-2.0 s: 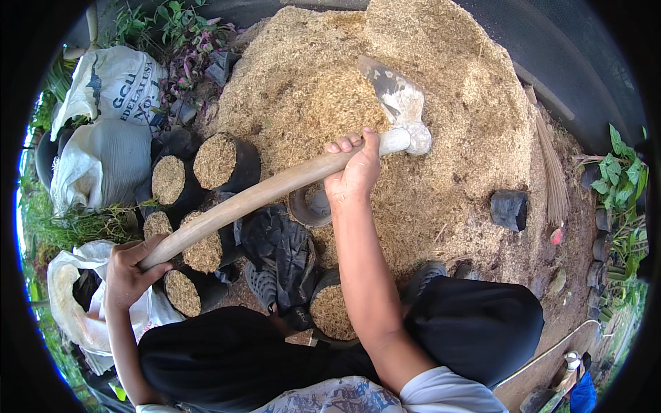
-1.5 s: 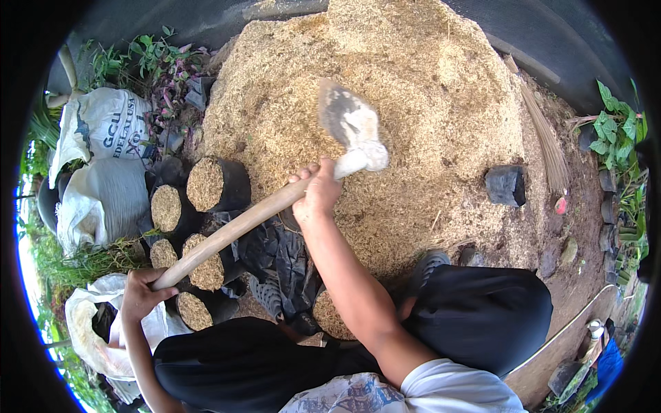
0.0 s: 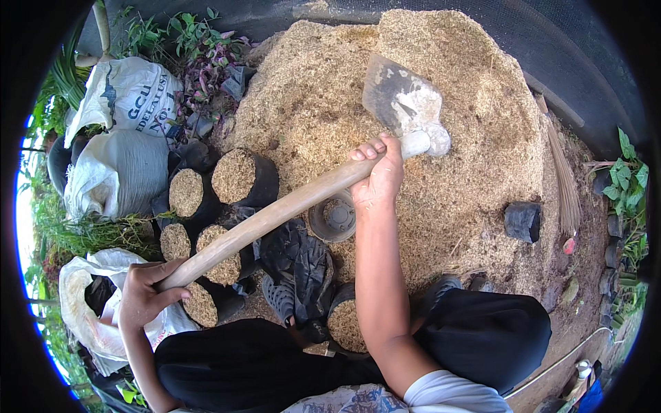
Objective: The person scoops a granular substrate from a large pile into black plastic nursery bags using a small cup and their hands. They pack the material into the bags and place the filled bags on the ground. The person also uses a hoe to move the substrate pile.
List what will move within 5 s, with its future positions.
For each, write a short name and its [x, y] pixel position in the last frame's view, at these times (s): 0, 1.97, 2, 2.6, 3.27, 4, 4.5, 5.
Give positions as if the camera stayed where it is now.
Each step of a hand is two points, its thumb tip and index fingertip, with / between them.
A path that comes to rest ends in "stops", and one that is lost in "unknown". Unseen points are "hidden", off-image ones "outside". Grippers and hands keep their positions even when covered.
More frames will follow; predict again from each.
wooden-handled hoe: [325, 186] [356, 185] [357, 181] [330, 166] [342, 155] [358, 175] [344, 159] [347, 183]
left hand: [191, 294]/[183, 258] [214, 271]/[216, 240] [218, 266]/[220, 234] [226, 264]/[229, 238] [240, 254]/[243, 224] [240, 265]/[247, 233] [234, 277]/[243, 242] [239, 282]/[248, 251]
right hand: [387, 135]/[385, 138] [417, 139]/[416, 141] [422, 135]/[421, 137] [366, 124]/[366, 128] [380, 110]/[381, 113] [407, 130]/[408, 131] [385, 107]/[388, 112] [384, 136]/[385, 138]

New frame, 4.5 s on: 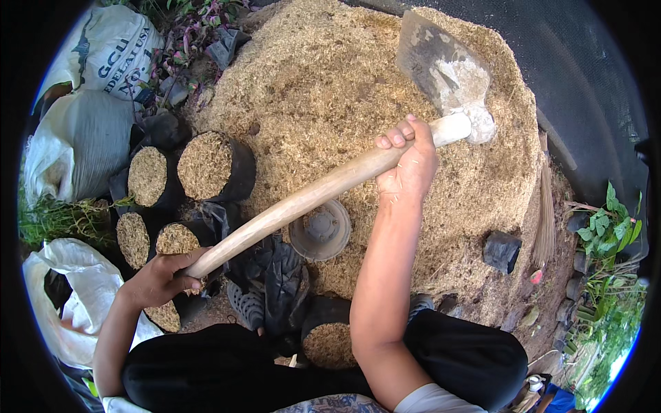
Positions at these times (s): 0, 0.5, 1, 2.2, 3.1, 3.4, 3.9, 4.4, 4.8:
wooden-handled hoe: [349, 176] [342, 201] [330, 195] [300, 214] [316, 257] [392, 339] [600, 344] [557, 337] [552, 319]
left hand: [202, 295]/[211, 253] [206, 297]/[216, 261] [180, 277]/[189, 237] [164, 310]/[169, 276] [146, 342]/[132, 295] [132, 379]/[107, 325] unknown
right hand: [407, 120]/[408, 126] [392, 149]/[392, 151] [385, 148]/[385, 153] [370, 152]/[370, 156] [394, 167]/[394, 176] [471, 192]/[465, 207] [572, 279]/[567, 282] [530, 318]/[535, 316] [536, 326]/[550, 309]

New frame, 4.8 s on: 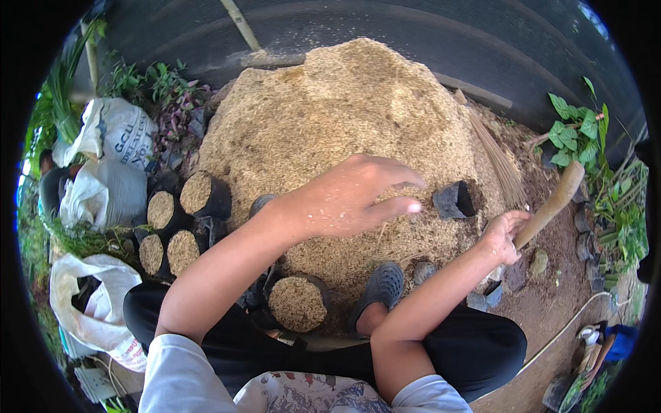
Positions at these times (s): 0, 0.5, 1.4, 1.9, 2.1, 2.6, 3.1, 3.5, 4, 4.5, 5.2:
wooden-handled hoe: [529, 229] [542, 248] stops
small grey plastic pot: [262, 205] [268, 217] [367, 140] [321, 147] stops
black plastic nursery bag: [297, 303] [297, 303] [302, 304] [301, 305] [302, 305] [303, 303] [305, 299] [215, 269] [94, 306] [153, 346] [161, 333]
left hand: [407, 207]/[418, 174] [259, 230]/[253, 227] [288, 280]/[285, 283] [286, 290]/[285, 283] [284, 295]/[280, 291] [284, 316]/[276, 321] [285, 310]/[283, 313] [204, 292]/[205, 299] [97, 323]/[106, 337] [158, 368]/[167, 373] [165, 342]/[175, 347]
right hand: [522, 250]/[527, 225] [288, 207]/[301, 202] [365, 140]/[387, 120] [319, 165]/[327, 135] [314, 163]/[325, 137] [320, 288]/[342, 293] [337, 290]/[349, 290] [259, 230]/[276, 236] [100, 262]/[105, 265] [150, 322]/[156, 309] [144, 286]/[150, 282]

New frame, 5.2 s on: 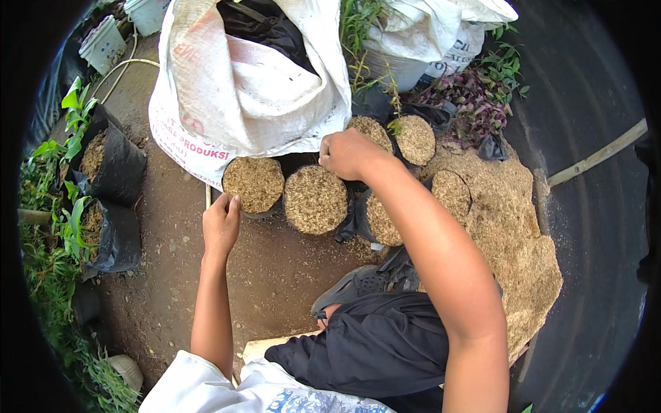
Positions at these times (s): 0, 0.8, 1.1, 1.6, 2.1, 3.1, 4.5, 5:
small grey plastic pot: [492, 293] [492, 293] [492, 293] [492, 293] [492, 293] [492, 293] [492, 282] [520, 289]
black plastic nursery bag: [253, 186] [276, 199] [276, 199] [276, 199] hidden hidden hidden hidden
black plastic nursery bag: hidden [402, 280] [426, 314] [512, 340] [481, 339] [442, 345] [420, 309] [426, 306]
left hand: [242, 196]/[240, 210] [368, 278]/[368, 267] [401, 269]/[399, 274] [523, 323]/[519, 283] [493, 328]/[512, 293] [436, 316]/[441, 309] [434, 290]/[442, 263] [431, 289]/[431, 261]
right hand: [330, 157]/[333, 157] [377, 300]/[401, 286] [434, 311]/[434, 308] [527, 331]/[522, 326] [490, 341]/[507, 326] [457, 361]/[465, 348] [489, 276]/[487, 274] [518, 291]/[509, 286]

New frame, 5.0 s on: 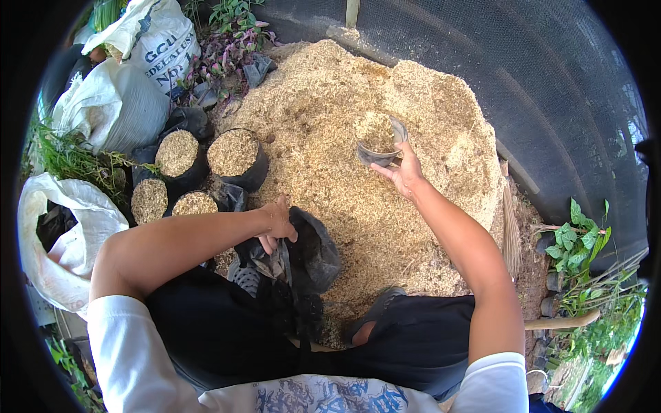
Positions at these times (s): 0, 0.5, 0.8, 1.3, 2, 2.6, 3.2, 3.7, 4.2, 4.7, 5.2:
small grey plastic pot: [381, 141] [400, 216] [369, 227] [351, 228] [393, 202] [394, 242] [359, 269] stops
black plastic nursery bag: [311, 251] [337, 245] [334, 250] [327, 254] [331, 247] [330, 245] [331, 261] [320, 286] [317, 288] [322, 294] [317, 296]
left hand: [293, 236]/[280, 212] [311, 237]/[304, 228] [310, 239]/[298, 218] [307, 235]/[295, 217] [302, 239]/[294, 221] [301, 236]/[293, 217] [293, 269]/[287, 239] [281, 299]/[268, 261] [288, 288]/[281, 287] [290, 295]/[284, 300] [287, 303]/[276, 299]
right hand: [396, 141]/[395, 144] [419, 208]/[418, 199] [374, 234]/[389, 197] [351, 257]/[348, 210] [394, 206]/[416, 190] [395, 229]/[413, 225] [358, 249]/[362, 245] [356, 275]/[361, 270] [342, 299]/[342, 285] [339, 321]/[363, 298] [354, 308]/[353, 304]

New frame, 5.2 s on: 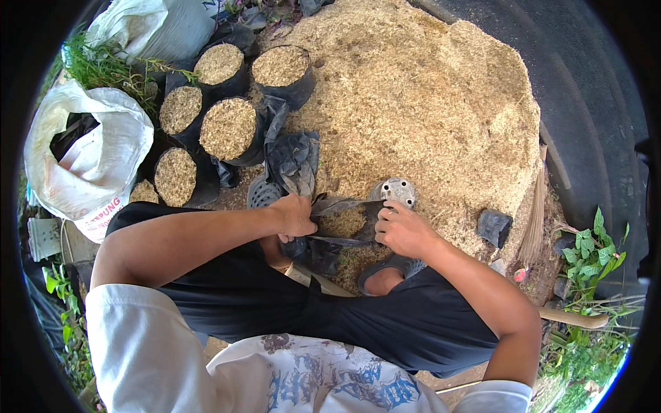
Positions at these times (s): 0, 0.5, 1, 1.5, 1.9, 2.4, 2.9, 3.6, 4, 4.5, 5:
small grey plastic pot: [395, 194] [392, 189] [405, 185] [417, 177] [384, 157] [380, 143] [403, 145] [377, 209] [380, 204] [449, 154] [458, 116]
black plastic nursery bag: [344, 223] [351, 221] [356, 227] [357, 223] [356, 227] [355, 226] [356, 226] [342, 225] [342, 227] [353, 226] [353, 226]
left hand: [311, 226]/[299, 221] [312, 225]/[307, 187] [316, 216]/[317, 190] [337, 194]/[341, 186] [337, 205]/[340, 196] [340, 205]/[338, 197] [330, 206]/[328, 201] [332, 191]/[320, 200] [333, 189]/[317, 199] [364, 185]/[358, 182] [358, 132]/[354, 131]
right hand: [381, 243]/[380, 239] [383, 215]/[383, 196] [396, 191]/[416, 163] [419, 166]/[441, 167] [386, 138]/[406, 143] [397, 125]/[394, 134] [422, 157]/[424, 140] [376, 248]/[379, 199] [380, 245]/[381, 195] [443, 160]/[468, 147] [449, 121]/[476, 118]

